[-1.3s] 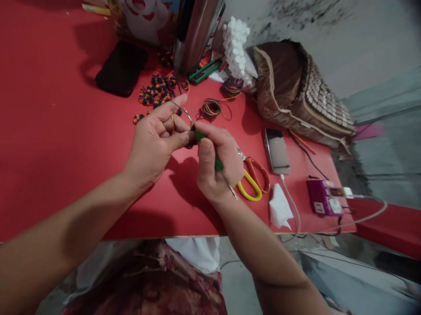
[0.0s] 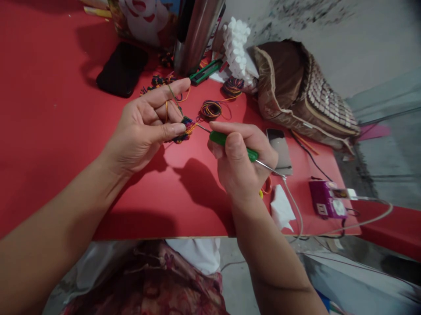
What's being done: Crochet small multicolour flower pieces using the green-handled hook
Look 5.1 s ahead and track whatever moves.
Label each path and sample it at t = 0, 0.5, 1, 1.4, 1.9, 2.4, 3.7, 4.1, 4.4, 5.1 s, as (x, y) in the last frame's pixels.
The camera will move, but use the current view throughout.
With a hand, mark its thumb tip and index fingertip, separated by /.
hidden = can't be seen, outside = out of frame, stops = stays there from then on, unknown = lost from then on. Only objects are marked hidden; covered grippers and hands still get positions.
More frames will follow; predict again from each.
green-handled crochet hook: (232, 145) (236, 146) (239, 146) (237, 145) (239, 146) (221, 135) (215, 134) (214, 133) (212, 131) (216, 127)
multicolour crochet flower piece: (184, 130) (180, 136) (180, 139) (179, 137) (179, 139) (193, 131) (190, 131) (190, 130) (190, 128) (191, 122)
left hand: (202, 131)/(190, 84) (192, 134)/(194, 90) (191, 140)/(199, 99) (190, 139)/(199, 99) (184, 138)/(200, 103) (195, 132)/(189, 93) (199, 135)/(190, 99) (196, 130)/(188, 99) (192, 135)/(188, 100) (189, 127)/(182, 94)
right hand: (229, 130)/(210, 129) (233, 130)/(219, 130) (236, 126)/(215, 134) (239, 124)/(214, 135) (248, 122)/(220, 133) (236, 107)/(209, 120) (216, 115)/(204, 118) (218, 112)/(199, 117) (220, 106)/(198, 116) (227, 105)/(202, 111)

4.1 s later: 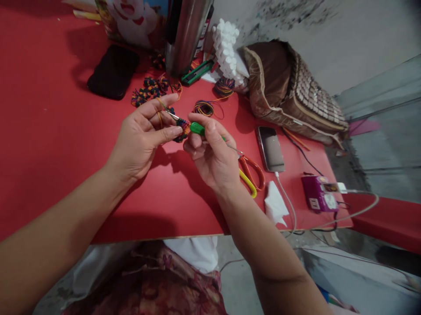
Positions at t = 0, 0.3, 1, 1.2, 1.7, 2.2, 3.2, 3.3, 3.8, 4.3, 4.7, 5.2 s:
multicolour crochet flower piece: (182, 130) (181, 129) (182, 122) (180, 121) (179, 126) (178, 127) (177, 131) (177, 131) (177, 133) (176, 134) (176, 134) (180, 136)
left hand: (187, 130)/(177, 100) (183, 135)/(177, 101) (180, 127)/(172, 95) (176, 121)/(167, 94) (182, 127)/(171, 93) (183, 124)/(171, 91) (187, 130)/(172, 91) (188, 131)/(172, 90) (185, 132)/(174, 91) (183, 130)/(173, 91) (182, 129)/(172, 92) (186, 133)/(172, 96)
right hand: (206, 112)/(189, 117) (208, 106)/(188, 116) (215, 105)/(192, 111) (213, 105)/(192, 110) (206, 107)/(191, 115) (207, 110)/(187, 116) (211, 116)/(185, 123) (210, 115)/(186, 121) (215, 115)/(185, 123) (212, 117)/(183, 123) (207, 120)/(183, 123) (203, 120)/(187, 122)

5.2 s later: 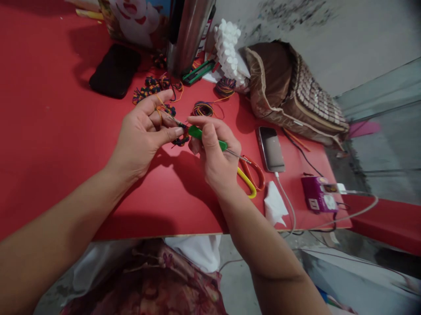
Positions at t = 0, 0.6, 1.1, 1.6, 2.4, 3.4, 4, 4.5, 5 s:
multicolour crochet flower piece: (181, 135) (179, 136) (175, 131) (174, 131) (171, 129) (169, 124) (166, 121) (164, 118) (163, 115)
left hand: (187, 132)/(174, 95) (189, 131)/(176, 94) (184, 137)/(176, 97) (180, 135)/(174, 97) (178, 134)/(172, 94) (175, 125)/(169, 88) (173, 125)/(169, 85) (169, 123)/(165, 80) (166, 115)/(164, 72)
right hand: (204, 119)/(189, 121) (192, 139)/(178, 128) (197, 144)/(182, 124) (201, 134)/(184, 124) (205, 137)/(186, 124) (206, 137)/(185, 121) (204, 136)/(183, 124) (205, 133)/(190, 126) (204, 130)/(188, 125)

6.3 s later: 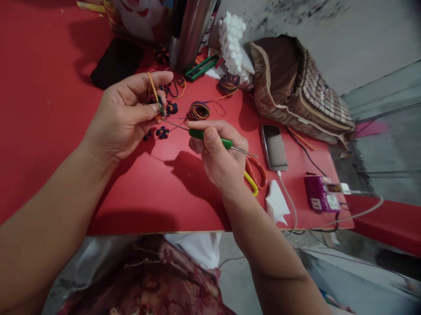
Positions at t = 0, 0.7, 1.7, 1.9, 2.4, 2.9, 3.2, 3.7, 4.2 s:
green-handled crochet hook: (210, 137) (215, 126) (216, 126) (216, 127) (214, 127) (214, 127) (214, 127) (216, 126) (218, 130)
multicolour crochet flower piece: (160, 110) (169, 112) (179, 126) (179, 127) (181, 127) (177, 123) (177, 125) (178, 127) (172, 126)
left hand: (170, 112)/(168, 75) (189, 117)/(179, 78) (190, 128)/(182, 92) (190, 128)/(181, 90) (194, 125)/(181, 86) (196, 117)/(175, 76) (191, 119)/(177, 77) (194, 122)/(182, 82) (180, 120)/(176, 89)
right hand: (201, 122)/(187, 124) (223, 107)/(202, 112) (236, 103)/(197, 111) (245, 96)/(200, 113) (227, 98)/(201, 113) (222, 97)/(202, 112) (224, 96)/(199, 114) (233, 93)/(201, 112) (232, 99)/(203, 114)

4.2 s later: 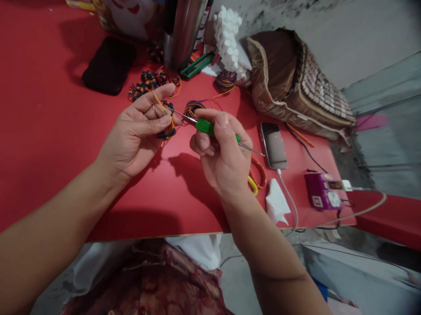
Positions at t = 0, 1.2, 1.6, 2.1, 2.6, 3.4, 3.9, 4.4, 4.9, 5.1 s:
green-handled crochet hook: (214, 130) (215, 136) (221, 137) (206, 141) (205, 141) (204, 136) (199, 136) (209, 134) (227, 128) (217, 137)
multicolour crochet flower piece: (166, 128) (162, 119) (161, 131) (172, 138) (177, 140) (172, 138) (174, 140) (180, 139) (172, 130) (167, 126)
left hand: (174, 121)/(170, 89) (172, 110)/(155, 73) (173, 122)/(177, 100) (181, 127)/(179, 110) (188, 138)/(183, 113) (183, 134)/(178, 107) (183, 135)/(180, 111) (192, 137)/(186, 109) (181, 123)/(174, 116) (175, 119)/(166, 113)
right hand: (227, 98)/(197, 115) (207, 109)/(194, 118) (203, 113)/(192, 115) (175, 135)/(173, 132) (183, 135)/(181, 138) (190, 136)/(179, 131) (188, 136)/(175, 134) (191, 130)/(187, 137) (216, 119)/(189, 107) (214, 129)/(194, 115)

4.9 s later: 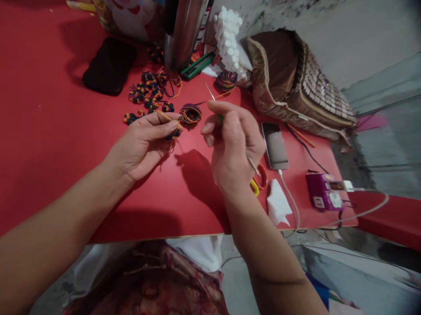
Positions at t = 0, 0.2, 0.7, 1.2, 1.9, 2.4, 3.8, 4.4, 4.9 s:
green-handled crochet hook: (229, 129) (219, 137) (214, 141) (219, 140) (216, 133) (213, 134) hidden (229, 140) (210, 132)
multicolour crochet flower piece: (173, 130) (167, 126) (168, 127) (177, 137) (183, 132) (178, 133) (169, 135) (157, 144) (180, 137)
left hand: (182, 124)/(175, 117) (175, 119)/(167, 113) (176, 120)/(169, 111) (188, 135)/(176, 80) (183, 129)/(180, 82) (185, 128)/(174, 80) (176, 133)/(175, 85) (163, 145)/(193, 110) (185, 136)/(183, 88)
right hand: (217, 120)/(190, 108) (216, 130)/(196, 115) (202, 131)/(189, 121) (202, 127)/(193, 122) (201, 114)/(196, 120) (193, 119)/(186, 119) unknown

